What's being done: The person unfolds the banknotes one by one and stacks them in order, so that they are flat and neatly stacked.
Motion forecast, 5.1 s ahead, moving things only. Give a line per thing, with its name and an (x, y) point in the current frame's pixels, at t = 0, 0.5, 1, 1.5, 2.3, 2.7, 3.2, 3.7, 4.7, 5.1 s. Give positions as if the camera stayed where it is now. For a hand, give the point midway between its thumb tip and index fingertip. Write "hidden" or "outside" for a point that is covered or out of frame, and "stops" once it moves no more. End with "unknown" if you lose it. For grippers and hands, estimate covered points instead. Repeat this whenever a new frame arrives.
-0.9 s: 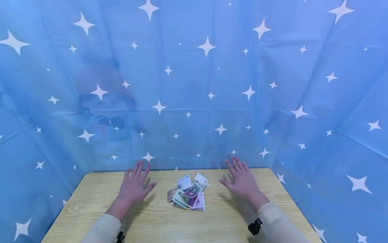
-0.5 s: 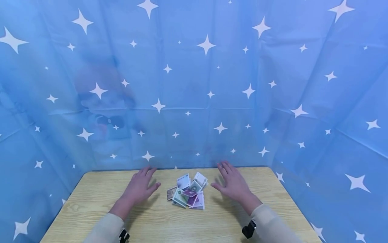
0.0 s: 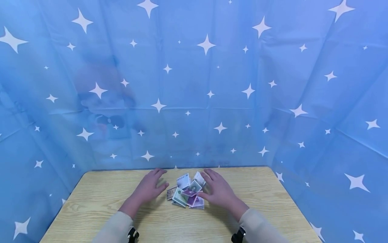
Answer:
pale blue 10 banknote: (183, 181) (183, 181) (183, 181) (185, 181) (184, 183) (184, 182) (184, 181) (186, 178) (189, 175) (188, 173)
left hand: (172, 177) (179, 179) (183, 177) (186, 180) (185, 182) (185, 179) (187, 176) (188, 173) (191, 168) (192, 168)
right hand: (204, 183) (197, 189) (196, 191) (196, 193) unknown

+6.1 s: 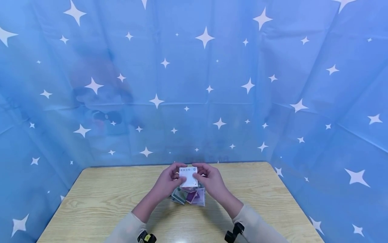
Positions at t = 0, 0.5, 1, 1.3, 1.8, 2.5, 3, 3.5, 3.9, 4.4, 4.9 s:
pale blue 10 banknote: (189, 177) (189, 178) (188, 179) (189, 181) (190, 181) (192, 182) (193, 181) (192, 182) (189, 182) (187, 182) (187, 185)
left hand: (191, 172) (191, 173) (191, 175) (192, 176) (192, 177) (192, 181) (191, 182) (190, 183) (188, 183) (185, 181) (184, 183)
right hand: (197, 170) (198, 171) (198, 173) (198, 173) (199, 173) (201, 172) (202, 173) (203, 173) (205, 172) (207, 174) (206, 179)

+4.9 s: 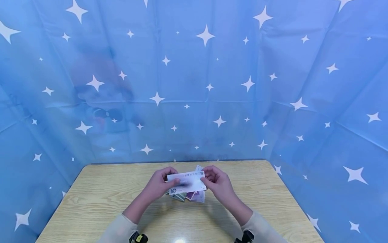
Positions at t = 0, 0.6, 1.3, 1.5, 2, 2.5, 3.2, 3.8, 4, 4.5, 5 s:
pale blue 10 banknote: (187, 182) (186, 190) (186, 207) (186, 213) (185, 223) (185, 228) stops
left hand: (184, 180) (184, 187) (182, 205) (182, 210) (181, 221) (183, 227) (182, 227) (182, 226) (182, 226) (183, 223) (182, 220)
right hand: (206, 176) (206, 184) (205, 202) (205, 208) (203, 216) (203, 221) (205, 223) (205, 222) (205, 222) (205, 219) (205, 216)

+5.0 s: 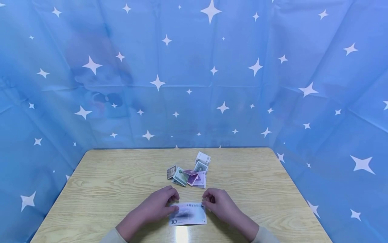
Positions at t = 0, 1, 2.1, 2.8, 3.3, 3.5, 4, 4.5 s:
left hand: (183, 206) (197, 194) (204, 182) (202, 179) (202, 181) (202, 181) stops
right hand: (206, 203) (209, 186) (207, 183) (207, 186) (207, 186) (207, 185) (206, 183) (207, 182)

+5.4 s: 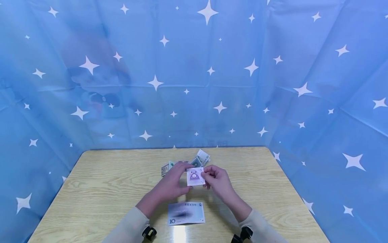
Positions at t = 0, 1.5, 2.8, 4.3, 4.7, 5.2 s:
purple 5 banknote with cartoon bear: (195, 177) (191, 177) (190, 179) (187, 185) (186, 197) (185, 208)
left hand: (197, 178) (194, 178) (185, 176) (182, 181) (180, 193) (180, 205)
right hand: (206, 174) (211, 174) (210, 175) (207, 180) (205, 192) (204, 203)

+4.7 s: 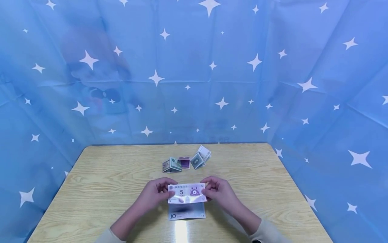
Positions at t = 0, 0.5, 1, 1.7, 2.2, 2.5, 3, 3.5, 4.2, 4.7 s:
purple 5 banknote with cartoon bear: (187, 193) (186, 204) (187, 207) stops
left hand: (181, 190) (180, 201) (182, 205) (180, 206) (183, 207) (184, 208) (184, 209) (183, 209) (183, 208) (185, 204)
right hand: (206, 188) (204, 200) (204, 203) (204, 205) (203, 205) (202, 206) (202, 208) (202, 208) (202, 207) (202, 203)

